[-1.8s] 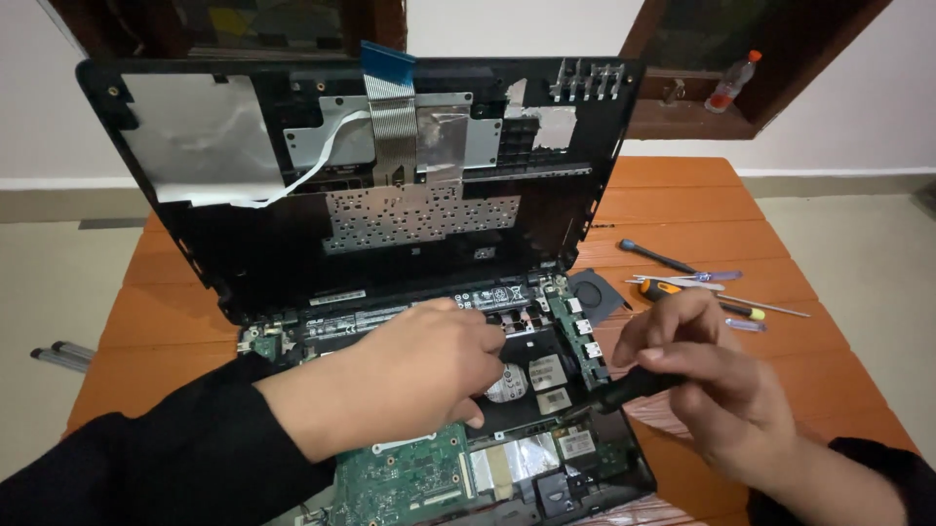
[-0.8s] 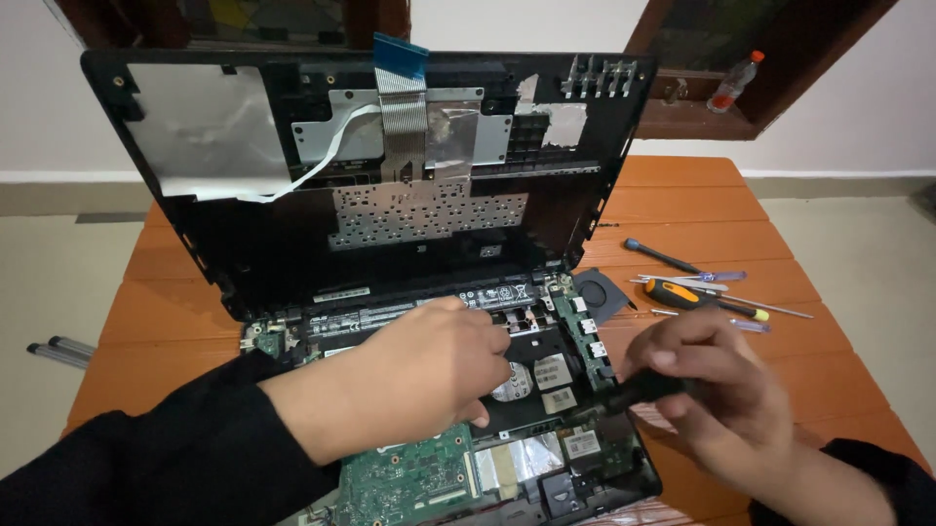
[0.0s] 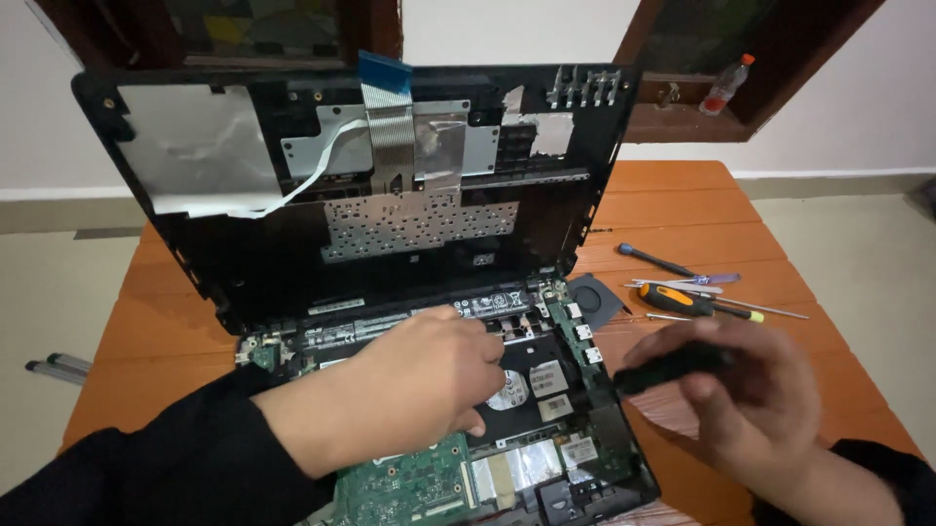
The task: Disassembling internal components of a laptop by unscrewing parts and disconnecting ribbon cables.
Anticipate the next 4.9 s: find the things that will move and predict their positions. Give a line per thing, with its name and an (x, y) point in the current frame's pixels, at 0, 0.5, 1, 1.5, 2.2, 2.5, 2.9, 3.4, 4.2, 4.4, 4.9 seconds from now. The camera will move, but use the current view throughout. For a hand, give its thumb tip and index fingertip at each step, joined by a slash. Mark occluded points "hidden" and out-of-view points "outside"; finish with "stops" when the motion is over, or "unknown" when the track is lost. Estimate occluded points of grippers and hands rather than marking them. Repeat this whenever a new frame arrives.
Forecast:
black-handled screwdriver: (665, 368) (655, 340) (654, 339) (663, 323) (657, 325) (646, 372) hidden hidden hidden hidden hidden
left hand: (475, 435)/(471, 402) (473, 436)/(473, 400) (473, 435)/(469, 402) (474, 437)/(469, 402) (482, 415)/(456, 406) (435, 356)/(414, 359) (363, 421)/(435, 399) (319, 364)/(361, 355) (315, 378)/(323, 407) (298, 384)/(315, 414) (272, 416)/(308, 431)
right hand: (693, 389)/(699, 336) (680, 347)/(685, 309) (623, 362)/(663, 299) (637, 343)/(639, 315) (629, 343)/(636, 319) (610, 374)/(595, 364) (570, 437)/(561, 418) (562, 443)/(557, 430) (557, 448)/(550, 430) stops

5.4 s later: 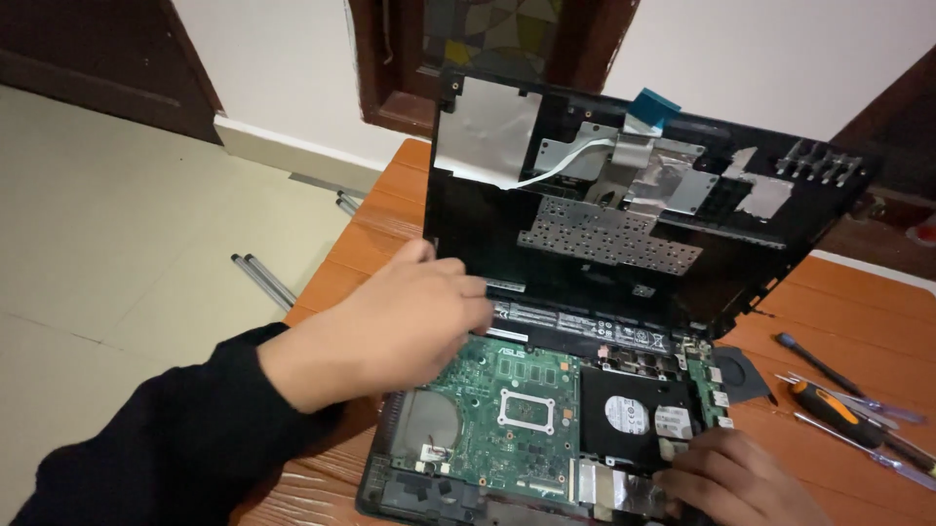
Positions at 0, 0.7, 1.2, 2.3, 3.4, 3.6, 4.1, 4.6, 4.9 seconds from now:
black-handled screwdriver: hidden hidden hidden hidden (667, 503) (667, 504) (670, 510) (812, 525) (813, 451)
left hand: (449, 333)/(463, 340) (404, 347)/(413, 365) (407, 353)/(411, 368) (471, 402)/(454, 372) (483, 405)/(465, 381) (519, 359)/(477, 356) (531, 366)/(470, 373) (531, 367)/(496, 374) (537, 379)/(501, 385)
right hand: (663, 496)/(651, 473) (667, 501)/(656, 469) (664, 498)/(653, 473) (640, 494)/(631, 471) (646, 507)/(632, 473) (650, 510)/(632, 471) (669, 508)/(638, 475) (771, 525)/(762, 476) (785, 457)/(775, 423)

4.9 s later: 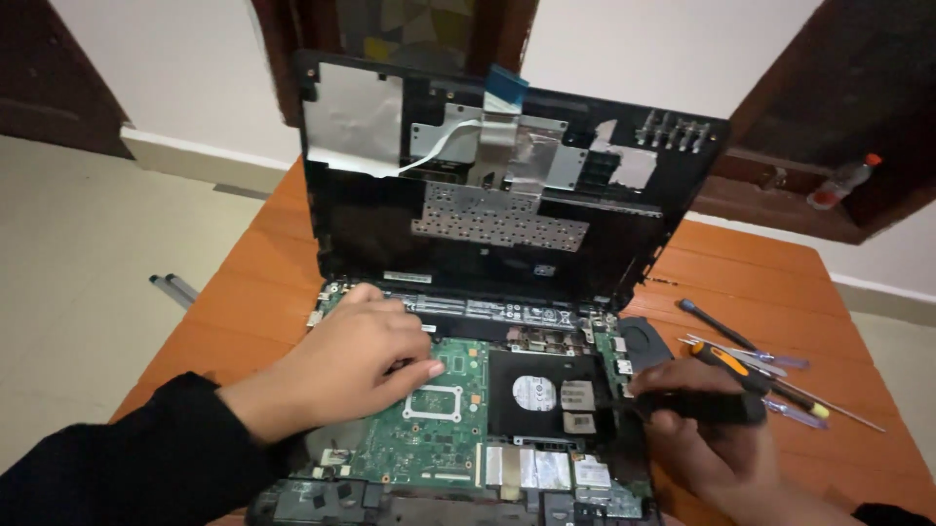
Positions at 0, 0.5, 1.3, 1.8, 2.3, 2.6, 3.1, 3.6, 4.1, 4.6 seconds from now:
black-handled screwdriver: (690, 406) (679, 430) (669, 462) (685, 463) (629, 420) (520, 425) (528, 442) (526, 441) (525, 434) (525, 434)
left hand: (441, 368)/(408, 379) (441, 372)/(409, 381) (441, 373)/(410, 381) (473, 470)/(509, 375) (466, 479)/(496, 421) (463, 461)/(466, 430) (454, 418)/(459, 399) (466, 356)/(469, 354) (462, 351)/(474, 350) (467, 340)/(485, 344)
right hand: (667, 415)/(660, 383) (654, 454)/(693, 386) (692, 501)/(704, 444) (641, 474)/(644, 435) (576, 400)/(559, 400) (547, 428)/(493, 387) (520, 431)/(490, 400) (531, 427)/(491, 401) (517, 416)/(493, 399) (505, 430)/(489, 398)

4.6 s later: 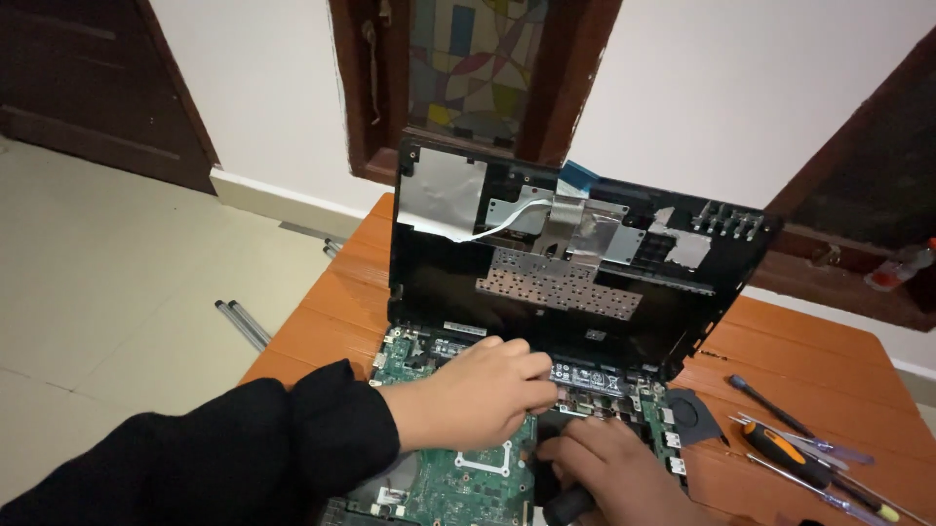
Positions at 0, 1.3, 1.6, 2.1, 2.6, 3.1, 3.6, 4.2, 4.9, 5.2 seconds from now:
left hand: (520, 401)/(537, 407) (520, 423)/(534, 417) (520, 428)/(537, 415) (526, 421)/(545, 397) (521, 419)/(539, 404) (521, 420)/(531, 407) (526, 431)/(536, 421) (525, 434)/(532, 424) (519, 418)/(527, 408) (519, 422)/(531, 419)
right hand: (551, 496)/(536, 461) (562, 494)/(540, 466) (564, 495)/(542, 467) (566, 487)/(539, 463) (567, 492)/(542, 466) (573, 489)/(542, 467) (563, 481)/(540, 463) (559, 480)/(542, 463) (565, 486)/(541, 464) (563, 488)/(542, 463)

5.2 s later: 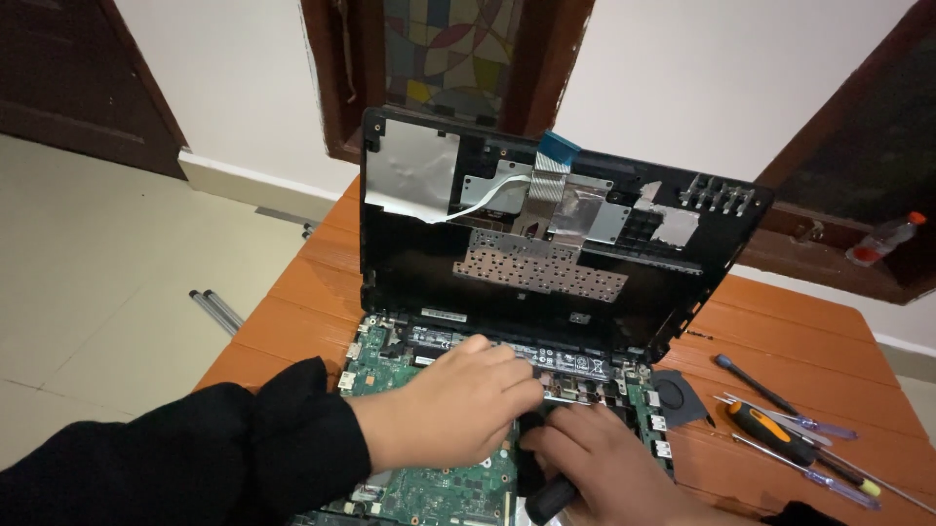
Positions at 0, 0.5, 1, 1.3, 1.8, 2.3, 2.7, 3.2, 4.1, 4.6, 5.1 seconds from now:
left hand: (503, 413)/(515, 409) (509, 415)/(520, 412) (503, 407)/(512, 394) (504, 409)/(509, 399) (509, 422)/(522, 406) (527, 423)/(514, 398) (520, 425)/(516, 419) (526, 418)/(508, 408) (486, 444)/(485, 436) (448, 383)/(454, 373) (457, 370)/(454, 373)

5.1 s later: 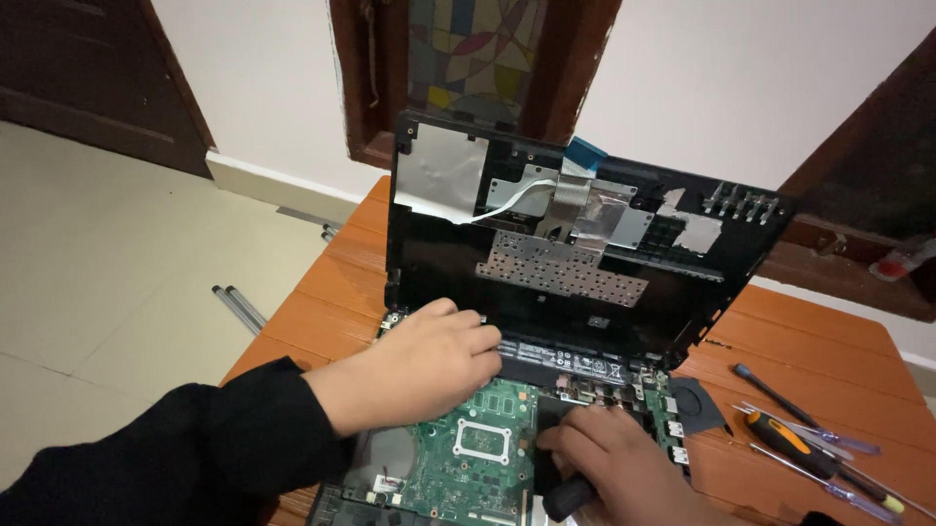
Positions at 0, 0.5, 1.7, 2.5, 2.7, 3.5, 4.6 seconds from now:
left hand: (476, 370)/(474, 373) (479, 360)/(476, 377) (466, 378)/(483, 382) (480, 425)/(504, 419) (477, 410)/(498, 414) (466, 378)/(484, 389) (479, 414)/(497, 404)

